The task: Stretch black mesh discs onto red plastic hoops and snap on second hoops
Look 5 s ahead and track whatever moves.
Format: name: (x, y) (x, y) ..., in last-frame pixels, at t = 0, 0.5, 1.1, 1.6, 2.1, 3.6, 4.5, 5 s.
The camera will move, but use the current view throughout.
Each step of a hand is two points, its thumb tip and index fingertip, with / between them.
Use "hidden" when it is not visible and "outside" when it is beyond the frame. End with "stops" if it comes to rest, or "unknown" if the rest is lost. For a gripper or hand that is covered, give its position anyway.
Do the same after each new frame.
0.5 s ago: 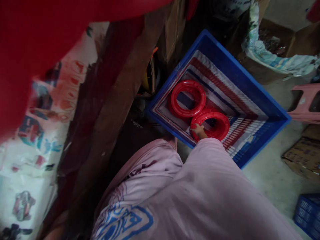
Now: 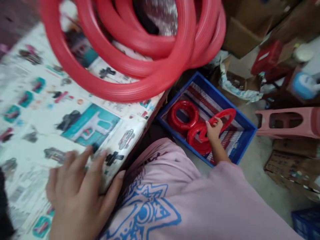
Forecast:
right hand: (206, 120)/(210, 116) (124, 145)/(105, 157) outside (13, 177)/(12, 190) outside unknown

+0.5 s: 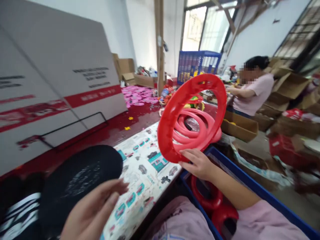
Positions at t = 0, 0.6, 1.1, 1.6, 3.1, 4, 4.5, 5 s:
red ribbed hoop half with thin wire: (193, 119) (120, 131) (98, 160) (74, 162) (23, 186) (59, 167) (54, 172) (59, 171)
left hand: (115, 190)/(118, 181) (5, 173)/(35, 166) (9, 180)/(43, 183) (33, 196)/(53, 177) (62, 197)/(39, 192) (84, 200)/(57, 187) unknown
right hand: (182, 164)/(178, 164) (143, 166)/(138, 171) (148, 164)/(141, 170) (145, 143)/(139, 149) (86, 188)/(73, 194) (95, 185)/(96, 188) (96, 180)/(95, 185) (98, 182)/(104, 184)

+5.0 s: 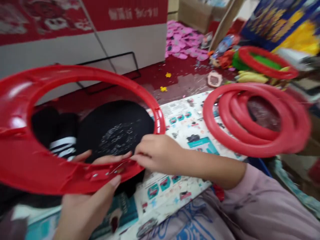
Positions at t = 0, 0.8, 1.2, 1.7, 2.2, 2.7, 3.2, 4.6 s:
red ribbed hoop half with thin wire: (80, 129) (87, 129) (115, 130) (109, 129) (95, 127) (100, 128) (106, 130) (97, 130)
left hand: (115, 175)/(88, 158) (114, 174)/(87, 150) (119, 154)/(103, 154) (117, 160)/(91, 157) (112, 165)/(83, 160) (111, 162)/(85, 157) (119, 163)/(105, 150) (104, 166)/(87, 162)
right hand: (129, 158)/(135, 157) (134, 156)/(137, 153) (133, 152)/(141, 155) (133, 155)/(132, 153) (132, 157)/(137, 162) (139, 154)/(139, 150) (134, 154)/(135, 155) (138, 155)/(140, 149)

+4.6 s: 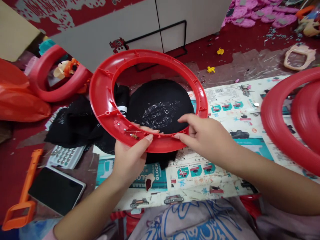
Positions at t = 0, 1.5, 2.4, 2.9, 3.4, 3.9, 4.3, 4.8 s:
red ribbed hoop half with thin wire: (149, 101) (120, 143) (91, 137) (101, 146) (82, 141) (116, 162) (103, 157) (108, 158)
left hand: (153, 135)/(140, 127) (170, 178)/(185, 159) (180, 163)/(174, 153) (178, 175)/(178, 143) (178, 160)/(172, 147) (181, 163)/(178, 137) (182, 176)/(179, 148) (185, 180)/(181, 151)
right hand: (178, 134)/(180, 129) (177, 155)/(179, 154) (176, 147)/(183, 146) (179, 137)/(177, 140) (177, 144)/(180, 145) (179, 141)/(177, 143) (181, 141)/(182, 145) (180, 147)/(188, 149)

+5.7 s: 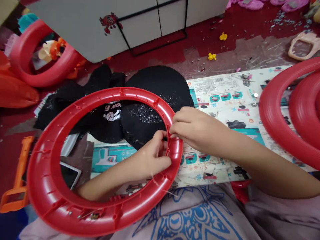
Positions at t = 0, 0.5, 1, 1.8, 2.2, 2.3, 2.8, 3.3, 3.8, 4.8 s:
red ribbed hoop half with thin wire: (106, 160) (112, 167) (97, 156) (92, 152) (97, 159) (93, 159) (91, 162) (104, 165) (96, 162) (100, 164)
left hand: (172, 160)/(173, 142) (178, 147)/(173, 132) (171, 161)/(175, 129) (181, 159)/(181, 135) (176, 156)/(175, 138) (173, 155)/(173, 138) (175, 159)/(175, 132) (178, 153)/(175, 138) (171, 161)/(173, 146) (174, 152)/(173, 134)
right hand: (173, 133)/(174, 136) (170, 137)/(171, 140) (172, 138)/(174, 140) (176, 140)/(176, 144) (175, 143)/(177, 146) (175, 141)/(176, 144) (172, 137)/(172, 141) (174, 140)/(174, 145) (174, 135)/(177, 137) (172, 138)/(177, 139)

